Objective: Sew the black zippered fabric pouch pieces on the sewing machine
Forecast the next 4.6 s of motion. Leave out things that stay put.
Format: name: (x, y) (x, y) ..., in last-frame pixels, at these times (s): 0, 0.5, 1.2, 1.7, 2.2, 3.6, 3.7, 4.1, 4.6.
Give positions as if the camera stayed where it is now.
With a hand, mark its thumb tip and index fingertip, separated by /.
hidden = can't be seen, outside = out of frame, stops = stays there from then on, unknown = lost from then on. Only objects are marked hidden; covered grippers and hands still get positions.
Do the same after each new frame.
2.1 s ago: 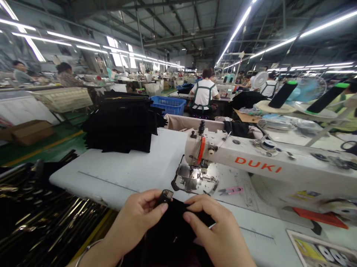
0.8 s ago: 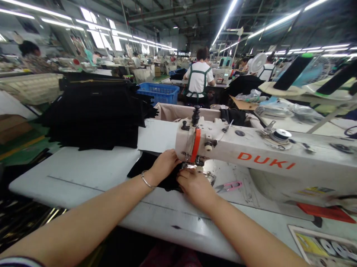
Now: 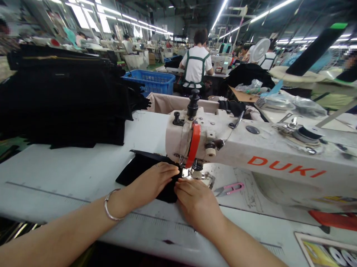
black zippered fabric pouch piece: (148, 175) (146, 179) (149, 177) (150, 177) (151, 178) (154, 169) (154, 169) (154, 162) (152, 150)
left hand: (171, 180)/(182, 174) (168, 181)/(180, 174) (173, 184)/(182, 174) (170, 197)/(180, 188) (171, 192)/(180, 188) (172, 194)/(178, 195) (171, 194)/(178, 195) (173, 184)/(179, 186) (176, 169)/(179, 169)
right hand: (179, 194)/(172, 191) (182, 195)/(173, 193) (182, 196)/(172, 193) (194, 185)/(191, 180) (190, 187)/(186, 188) (186, 202)/(180, 203) (187, 202)/(179, 198) (186, 197)/(179, 191) (185, 195)/(178, 187)

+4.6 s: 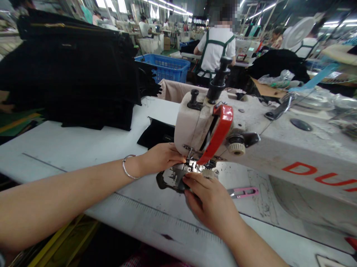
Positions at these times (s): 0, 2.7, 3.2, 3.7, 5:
black zippered fabric pouch piece: (159, 138) (33, 175) stops
left hand: (183, 161)/(186, 162) (10, 167)/(28, 156) outside outside outside

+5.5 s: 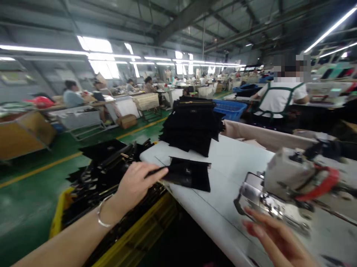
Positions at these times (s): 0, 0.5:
black zippered fabric pouch piece: (170, 177) (176, 200)
left hand: (149, 175)/(164, 169) (157, 201)/(171, 203)
right hand: (254, 227)/(253, 214) (218, 226)/(205, 231)

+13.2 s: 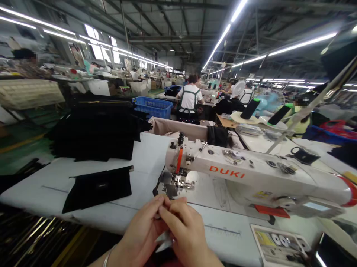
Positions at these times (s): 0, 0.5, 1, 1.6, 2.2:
pink thread snips: (165, 240) (321, 250) (178, 244) (192, 216) (190, 222)
metal bobbin with black thread: (255, 178) (278, 214) (174, 211) (178, 224) hidden
metal bobbin case: (173, 208) (173, 208) (171, 213) (179, 225) (161, 207)
left hand: (168, 197)/(170, 206) (172, 217)/(175, 199) (178, 219)/(180, 205) (179, 221)/(179, 218) (164, 213)/(165, 204)
right hand: (169, 221)/(158, 212) (263, 221)/(271, 215) (183, 227)/(172, 217) (187, 208)/(187, 214) (180, 225)/(183, 218)

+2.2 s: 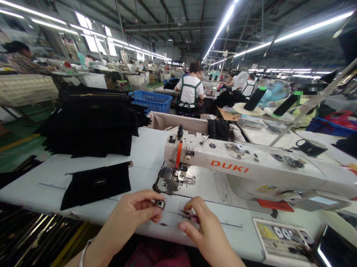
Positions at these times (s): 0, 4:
left hand: (163, 209)/(164, 200) (154, 168)/(154, 170)

